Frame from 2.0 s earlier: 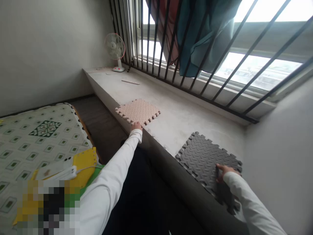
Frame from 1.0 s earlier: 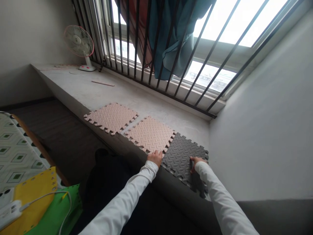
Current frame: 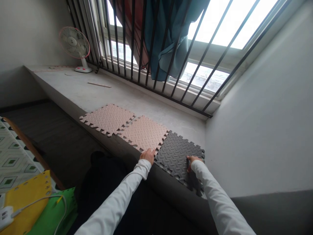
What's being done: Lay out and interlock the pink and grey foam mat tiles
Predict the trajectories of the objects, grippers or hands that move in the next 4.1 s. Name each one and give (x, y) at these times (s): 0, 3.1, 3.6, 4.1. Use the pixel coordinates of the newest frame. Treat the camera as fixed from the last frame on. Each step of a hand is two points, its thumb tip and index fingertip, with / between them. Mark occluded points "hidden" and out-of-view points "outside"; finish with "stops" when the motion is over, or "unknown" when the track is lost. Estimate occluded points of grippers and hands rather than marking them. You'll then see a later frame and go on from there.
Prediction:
right hand: (190, 172)/(187, 157) (163, 133)/(168, 131) (163, 144)/(167, 139) unknown

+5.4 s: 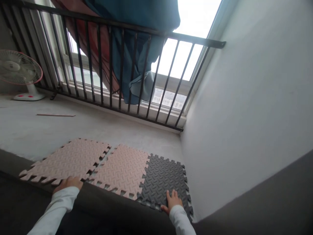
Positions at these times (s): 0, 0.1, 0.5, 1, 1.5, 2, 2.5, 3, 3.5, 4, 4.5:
pink foam mat tile: hidden hidden (140, 151) (165, 161) (164, 156) (167, 149) stops
right hand: (163, 208)/(167, 191) (162, 208)/(167, 191) (169, 206)/(170, 195) (160, 195)/(167, 183) (162, 170)/(170, 168) (164, 160)/(173, 160) (166, 159)/(172, 158) (170, 159)/(171, 159) (169, 161)/(171, 159) (160, 161)/(164, 157) (153, 161)/(159, 156)

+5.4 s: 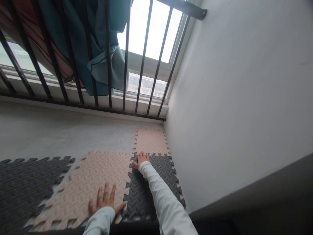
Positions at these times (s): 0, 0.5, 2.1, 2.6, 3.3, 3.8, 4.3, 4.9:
dark grey foam mat tile: (26, 185) (26, 185) outside outside (115, 137) stops
right hand: (132, 161)/(139, 153) (153, 157)/(160, 153) (149, 161)/(152, 155) unknown

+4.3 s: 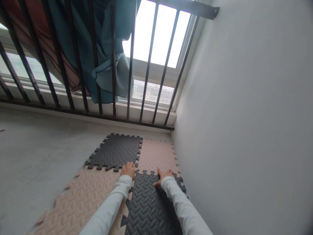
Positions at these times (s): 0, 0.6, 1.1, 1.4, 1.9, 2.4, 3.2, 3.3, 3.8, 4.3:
left hand: (134, 169)/(135, 167) (131, 176)/(125, 166) (120, 174)/(117, 165) (110, 173)/(106, 166) (104, 184)/(97, 171) (104, 196)/(100, 176) (103, 197)/(100, 177) unknown
right hand: (152, 187)/(159, 168) (152, 187)/(160, 168) (153, 187)/(160, 168) (153, 187)/(160, 168) (153, 187)/(159, 168) (135, 168)/(139, 157) (133, 148)/(139, 143) (134, 149)/(139, 144) (133, 145)/(139, 141) (130, 146)/(139, 144)

